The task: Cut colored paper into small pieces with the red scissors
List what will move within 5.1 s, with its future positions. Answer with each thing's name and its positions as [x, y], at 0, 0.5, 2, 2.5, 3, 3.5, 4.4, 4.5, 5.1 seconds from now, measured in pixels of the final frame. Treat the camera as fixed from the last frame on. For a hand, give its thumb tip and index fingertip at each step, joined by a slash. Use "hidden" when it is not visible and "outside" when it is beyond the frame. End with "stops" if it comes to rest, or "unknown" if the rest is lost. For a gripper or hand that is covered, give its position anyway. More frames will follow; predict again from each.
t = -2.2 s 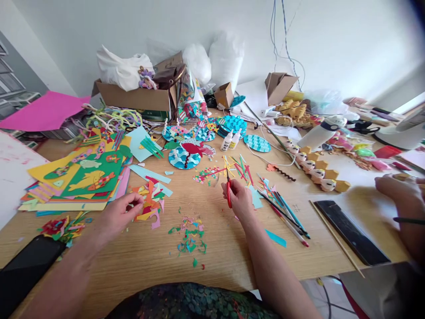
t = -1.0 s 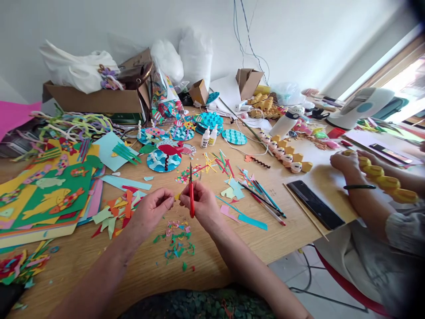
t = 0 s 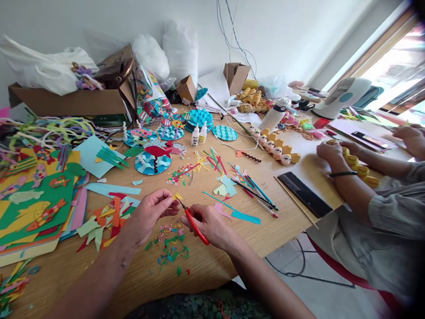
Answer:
red scissors: [191, 219] [193, 217] [192, 221] [191, 221] [188, 223] [186, 226] [183, 205] [183, 205] [179, 217]
small yellow paper piece: [178, 197] [181, 196] [178, 199] [177, 200] [175, 203] [172, 208] [171, 209] [171, 209] [161, 205]
left hand: [176, 198]/[174, 203] [181, 196]/[179, 202] [180, 203]/[177, 205] [178, 204]/[175, 206] [174, 202]/[175, 201] [174, 207]/[171, 211] [173, 210]/[169, 217] [173, 210]/[169, 217] [162, 207]/[161, 209]
right hand: [178, 218]/[190, 228] [182, 215]/[194, 226] [182, 221]/[196, 228] [182, 221]/[194, 228] [179, 224]/[191, 230] [183, 225]/[190, 233] [168, 212]/[177, 209] [168, 212]/[178, 208] [169, 216]/[178, 222]

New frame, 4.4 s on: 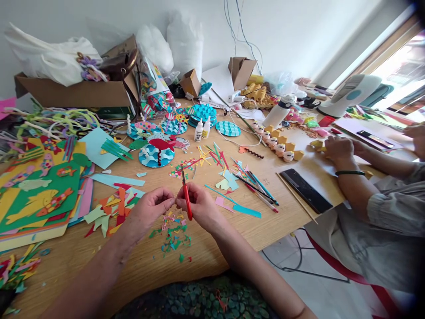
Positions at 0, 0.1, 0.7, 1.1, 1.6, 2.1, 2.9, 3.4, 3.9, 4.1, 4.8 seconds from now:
red scissors: [187, 196] [187, 196] [183, 207] [179, 215] [180, 214] [180, 215] [180, 216] stops
small yellow paper piece: [175, 199] [175, 199] [166, 195] [166, 193] [167, 193] [166, 195] [164, 197] [165, 197] [166, 200] [166, 200] [162, 202]
left hand: [177, 200]/[173, 206] [177, 200]/[173, 207] [167, 197]/[166, 198] [170, 197]/[167, 197] [170, 196]/[169, 198] [169, 197]/[168, 197] [165, 197]/[163, 196] [167, 199]/[165, 200] [167, 203]/[166, 204] [167, 203]/[166, 204] [164, 202]/[163, 203]
right hand: [172, 202]/[181, 199] [173, 201]/[182, 198] [173, 206]/[182, 211] [170, 216]/[183, 219] [170, 215]/[187, 219] [170, 216]/[188, 221] [170, 220]/[186, 224] stops

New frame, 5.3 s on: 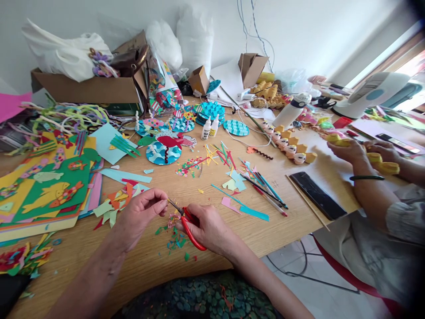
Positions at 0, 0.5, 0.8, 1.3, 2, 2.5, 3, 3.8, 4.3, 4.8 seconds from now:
red scissors: [185, 219] [186, 221] [187, 221] [188, 219] [206, 193] [227, 185] [227, 184] [221, 185] [219, 183] [211, 185]
small yellow paper piece: [168, 201] [167, 205] [167, 205] [165, 201] [183, 168] hidden hidden hidden hidden hidden
left hand: [169, 201]/[168, 203] [167, 208]/[167, 210] [168, 207]/[167, 210] [166, 202]/[164, 205] [181, 169]/[182, 173] [188, 174]/[190, 178] [201, 189]/[203, 193] [201, 188]/[203, 192] [200, 184]/[200, 187] [199, 190]/[202, 193]
right hand: [176, 224]/[191, 227] [179, 227]/[193, 229] [179, 226]/[193, 229] [180, 223]/[194, 226] [198, 194]/[208, 198] [218, 179]/[217, 187] [219, 176]/[221, 187] [215, 178]/[217, 188] [206, 184]/[211, 184] [199, 189]/[205, 187]

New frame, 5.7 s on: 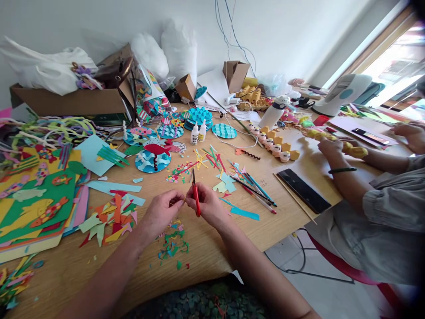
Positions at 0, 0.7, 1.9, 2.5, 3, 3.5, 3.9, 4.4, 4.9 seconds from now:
red scissors: [196, 194] [184, 218] [183, 218] [182, 220] [182, 221] [180, 223] stops
tiny yellow paper offcut: [185, 199] [168, 198] [169, 200] [165, 201] [162, 200] [162, 204] [164, 205] [165, 207] [162, 208]
left hand: [185, 202]/[186, 206] [170, 200]/[170, 200] [171, 204]/[170, 203] [167, 204]/[166, 203] [166, 204]/[165, 203] [167, 208]/[166, 209] [168, 209]/[168, 210] [168, 209]/[167, 209] [164, 209]/[164, 207]
right hand: [183, 201]/[189, 196] [172, 221]/[187, 222] [173, 219]/[191, 223] [172, 222]/[191, 226] [170, 223]/[190, 228] [173, 226]/[187, 228] [174, 226]/[187, 230] [173, 227]/[188, 231] [169, 231]/[187, 233]

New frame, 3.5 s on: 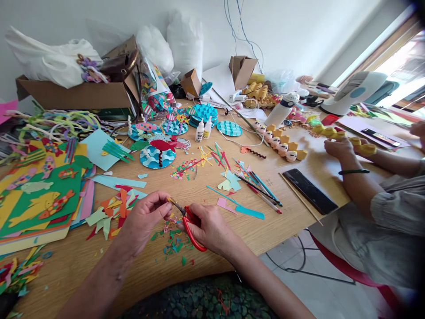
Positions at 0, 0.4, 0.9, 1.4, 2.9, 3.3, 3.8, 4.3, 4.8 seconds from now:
red scissors: [187, 220] [187, 220] [187, 221] [187, 221] [192, 208] [204, 182] [206, 182] [203, 186] [203, 186]
tiny yellow paper offcut: [170, 200] [172, 201] [173, 203] [170, 204] [162, 195] [177, 173] hidden hidden hidden
left hand: [174, 205]/[173, 205] [175, 205]/[175, 206] [174, 206]/[174, 206] [171, 205]/[171, 204] [164, 196]/[164, 199] [175, 174]/[176, 179] [176, 180]/[176, 186] [150, 232]/[155, 237] [108, 208]/[116, 203]
right hand: [179, 223]/[193, 225] [180, 223]/[193, 227] [179, 224]/[194, 228] [175, 227]/[193, 229] [186, 208]/[196, 211] [196, 180]/[205, 187] [199, 179]/[208, 187] [196, 184]/[205, 190] [196, 183]/[205, 190]

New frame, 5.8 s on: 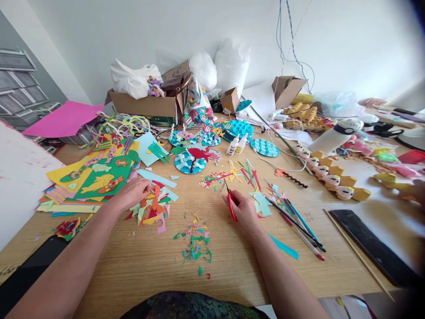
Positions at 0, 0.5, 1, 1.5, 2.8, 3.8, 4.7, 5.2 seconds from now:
red scissors: [230, 200] [229, 200] [229, 199] [233, 197] [239, 212] [233, 227] [236, 228] [231, 230]
larger yellow paper scrap: hidden hidden [138, 179] [167, 191] [217, 197] [226, 204] [224, 204] [223, 200]
left hand: [147, 191]/[145, 194] [143, 186]/[143, 188] [142, 181]/[140, 180] [161, 193]/[165, 196] [215, 200]/[211, 204] [227, 208]/[224, 209] [226, 207]/[221, 208] [225, 203]/[219, 201]
right hand: [224, 196]/[232, 205] [224, 195]/[232, 204] [223, 196]/[232, 205] [222, 195]/[225, 202] [227, 206]/[230, 216] [223, 223]/[228, 235] [226, 221]/[234, 237] [224, 226]/[232, 238]

